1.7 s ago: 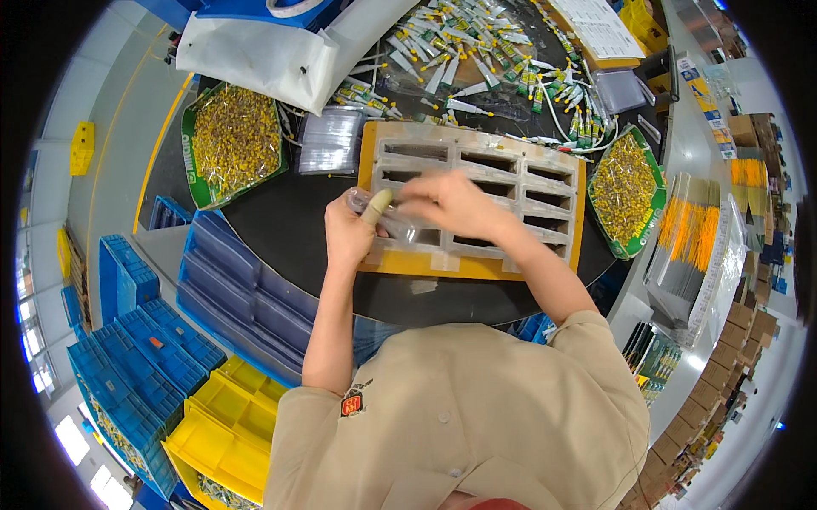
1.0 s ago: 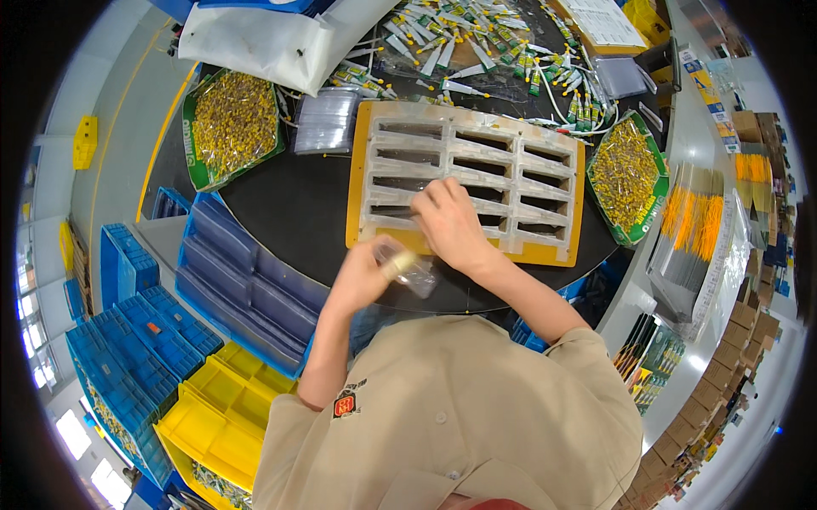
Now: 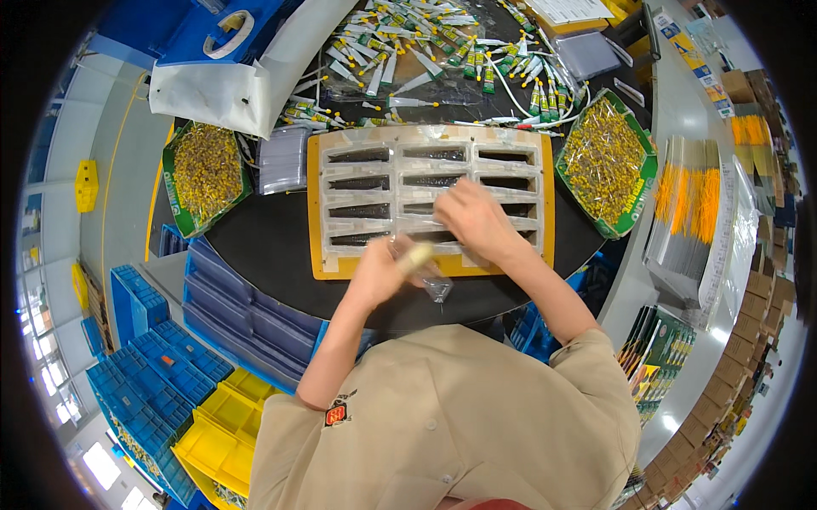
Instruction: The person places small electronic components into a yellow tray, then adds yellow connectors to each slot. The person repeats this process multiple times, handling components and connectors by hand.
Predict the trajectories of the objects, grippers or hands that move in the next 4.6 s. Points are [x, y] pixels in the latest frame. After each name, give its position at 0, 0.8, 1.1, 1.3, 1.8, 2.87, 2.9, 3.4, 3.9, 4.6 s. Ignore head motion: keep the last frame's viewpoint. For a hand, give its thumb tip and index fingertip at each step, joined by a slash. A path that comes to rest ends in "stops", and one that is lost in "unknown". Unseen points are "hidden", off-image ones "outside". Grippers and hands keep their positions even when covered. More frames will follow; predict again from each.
small stack of clear plastic blisters: [424, 270] [481, 210] hidden hidden hidden hidden hidden hidden hidden hidden
small stack of clear plastic blisters: hidden hidden hidden [281, 183] [404, 263] hidden hidden [282, 265] stops
white and green tube with yellow cap: hidden hidden hidden hidden hidden hidden hidden [445, 123] [436, 155] [436, 155]
white and green tube with yellow cap: hidden hidden hidden hidden hidden hidden hidden hidden [399, 84] [362, 157]
white and green tube with yellow cap: hidden hidden hidden hidden hidden hidden hidden hidden [351, 93] [359, 183]
left hand: [427, 248]/[424, 258] [482, 190]/[482, 190] [330, 185]/[324, 166] [276, 190]/[271, 179] [405, 275]/[391, 245] [275, 247]/[269, 228] [275, 246]/[268, 225] [305, 159]/[308, 148] [353, 100]/[354, 87] [316, 90]/[320, 82]
right hand: [439, 220]/[436, 204] [511, 162]/[511, 145] [521, 183]/[516, 156] [493, 191]/[498, 150] [424, 272]/[424, 239] [470, 168]/[471, 164] [457, 149]/[457, 146] [450, 119]/[450, 115] [410, 89]/[409, 78] [374, 80]/[392, 74]

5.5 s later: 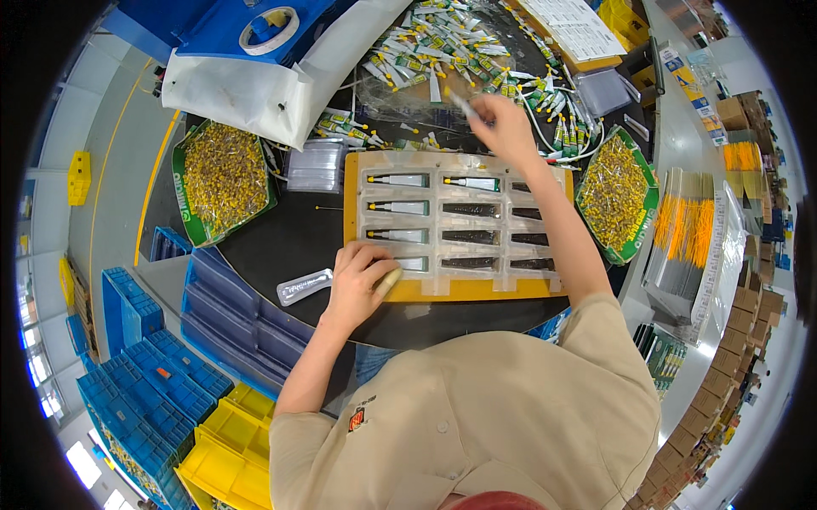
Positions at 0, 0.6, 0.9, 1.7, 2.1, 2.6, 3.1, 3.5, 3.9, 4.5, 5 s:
white and green tube with yellow cap: [462, 105] [473, 209] stops
white and green tube with yellow cap: hidden [436, 80] [471, 138] [470, 235] stops
white and green tube with yellow cap: hidden hidden [429, 104] [469, 263] stops
white and green tube with yellow cap: hidden hidden hidden [524, 105] [534, 189] stops
white and green tube with yellow cap: hidden hidden hidden [441, 110] [446, 109] [537, 263] [529, 264] stops
white and green tube with yellow cap: hidden hidden hidden hidden hidden [560, 199] [532, 216] stops
left hand: [394, 273]/[394, 263] [406, 82]/[414, 65] [408, 111]/[418, 95] [446, 203]/[463, 195] [445, 114]/[445, 102] [517, 279]/[533, 269] [384, 95]/[394, 88] [529, 233]/[531, 225] [498, 252]/[510, 213] [628, 203]/[636, 183] [619, 202]/[622, 184]
right hand: [470, 120]/[472, 109] [431, 98]/[446, 93] [479, 146]/[473, 139] [525, 118]/[529, 112] [555, 165]/[554, 160] [557, 205]/[555, 198] [526, 239]/[527, 210] [581, 197]/[588, 171] [580, 184]/[583, 168] [621, 202]/[622, 192] [620, 196]/[620, 189]

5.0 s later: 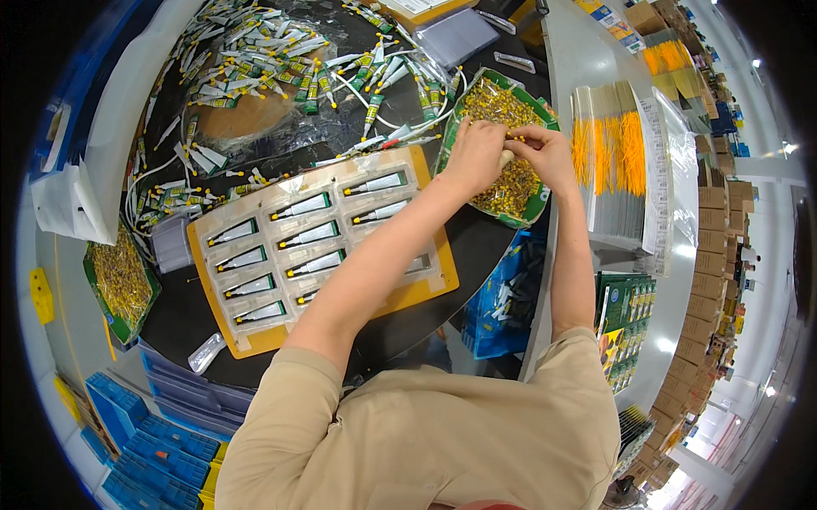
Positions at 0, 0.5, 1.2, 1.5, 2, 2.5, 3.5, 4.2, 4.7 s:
bunch of yellow-headed pins: [511, 138] [426, 178] [277, 266] [222, 279] [245, 255] [288, 248] [265, 280] [271, 308] hidden
left hand: [505, 153]/[504, 131] [448, 147]/[444, 148] [269, 280]/[268, 270] [226, 282]/[223, 274] [241, 263]/[239, 251] [283, 259]/[281, 249] [266, 288]/[267, 275] [266, 318]/[267, 301] [274, 306]/[276, 297]
right hand: [506, 145]/[505, 137] [522, 152]/[520, 147] [283, 269]/[281, 259] [255, 229]/[256, 224] [311, 200]/[309, 193] [340, 232]/[338, 224] [389, 232]/[381, 222] [338, 200]/[335, 193] [348, 254]/[348, 252]

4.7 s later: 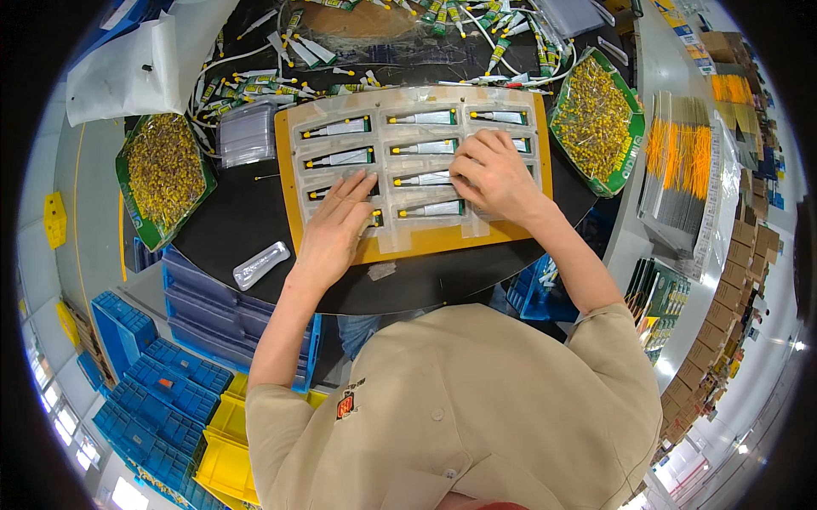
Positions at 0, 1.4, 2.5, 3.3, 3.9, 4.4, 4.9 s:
white printed backing card: hidden hidden [705, 192] [719, 196] [696, 140] [430, 204] [409, 200]
round black turntable: [386, 120] [386, 120] [386, 120] [386, 120] [386, 120] [386, 120] [376, 99]
left hand: [362, 218]/[369, 208] [337, 170]/[337, 160] [332, 157]/[334, 138] [225, 148]/[233, 141] [199, 170]/[177, 155] [405, 178]/[394, 128] [393, 171]/[377, 124]
right hand: [458, 178]/[460, 174] [352, 116]/[350, 113] [364, 115]/[367, 113] [701, 187]/[711, 187] [721, 215]/[728, 188] [489, 286]/[475, 272] [599, 164]/[587, 156]

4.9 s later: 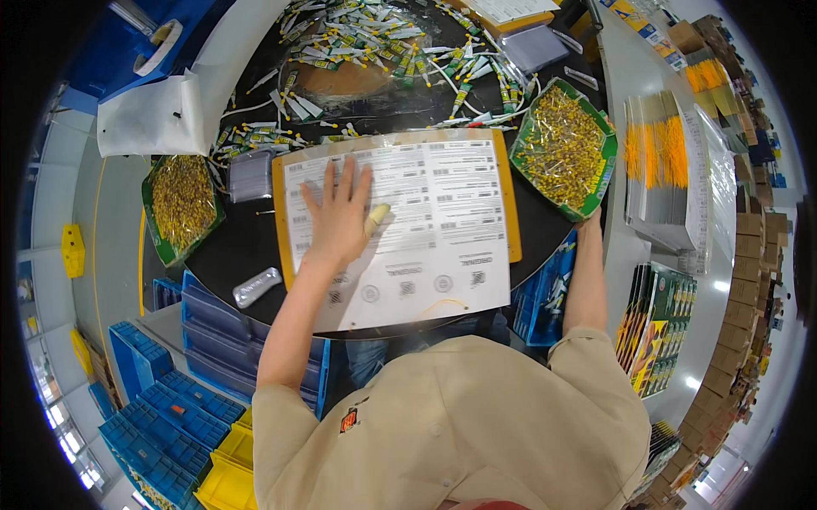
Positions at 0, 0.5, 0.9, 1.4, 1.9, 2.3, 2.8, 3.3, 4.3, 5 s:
yellow slotted tray: [396, 208] [258, 226] [192, 160] outside outside stops
yellow slotted tray: [500, 15] [549, 97] [481, 166] [406, 203] stops
green box of yellow pins: [563, 148] [433, 288] [247, 267] [182, 202] stops
green box of yellow pins: [183, 205] [386, 87] [564, 57] [563, 135] stops
white printed backing card: [398, 233] [245, 226] [182, 166] outside outside stops
white printed backing card: [504, 10] [562, 97] [496, 175] [408, 232] [390, 264] [701, 268] [660, 332] [673, 316] stops
small stack of clear plastic blisters: hidden [228, 281] [228, 281] [228, 281] [228, 281] [223, 270] [195, 266] [362, 251] [340, 286] [388, 237]
left hand: [382, 208]/[365, 168] [371, 356]/[384, 344] [331, 329]/[344, 318] [218, 290]/[230, 291] [322, 343]/[331, 324] [218, 275]/[210, 258] [213, 259]/[201, 248] [372, 243]/[359, 224] [343, 267]/[343, 275] [389, 227]/[386, 233]
right hand: [585, 183]/[574, 179] [507, 313]/[504, 323] [508, 172]/[514, 143] [425, 220]/[422, 184] [330, 271]/[322, 279] [727, 364]/[721, 358] [663, 390]/[662, 397] [394, 242]/[398, 229] [339, 231]/[335, 215] [395, 169]/[391, 160]

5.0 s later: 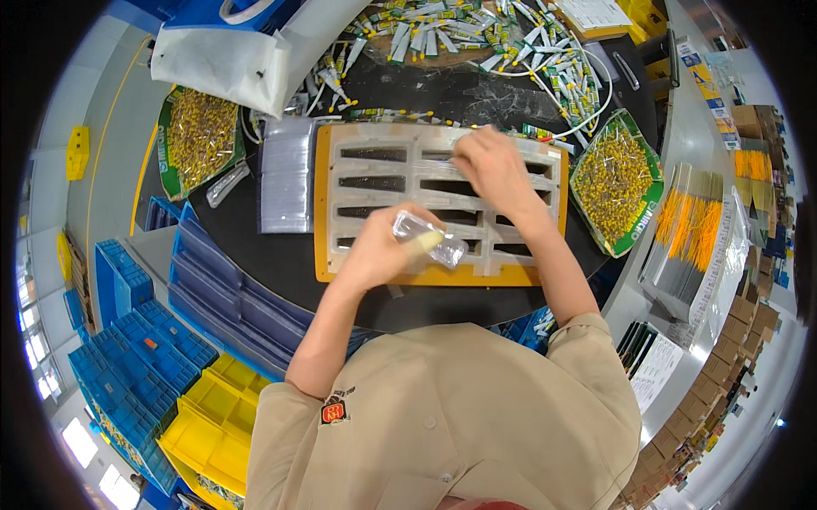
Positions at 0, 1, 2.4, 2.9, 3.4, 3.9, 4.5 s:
small stack of clear plastic blisters: [429, 240] [437, 296] [495, 276] [291, 209] [235, 218] stops
white and green tube with yellow cap: hidden hidden hidden hidden [557, 69] [534, 168] [534, 168]
white and green tube with yellow cap: hidden hidden hidden hidden hidden [574, 118] [450, 161]
left hand: [430, 227]/[423, 230] [446, 279]/[438, 285] [503, 257]/[493, 261] [292, 204]/[298, 197] [299, 182]/[282, 149] [380, 100]/[409, 67] [409, 67]/[425, 46]
right hand: [453, 167]/[452, 156] [456, 256]/[453, 240] [528, 222]/[530, 209] [528, 225]/[529, 216] [546, 80]/[552, 68] [566, 124]/[573, 119] [478, 163]/[467, 156]

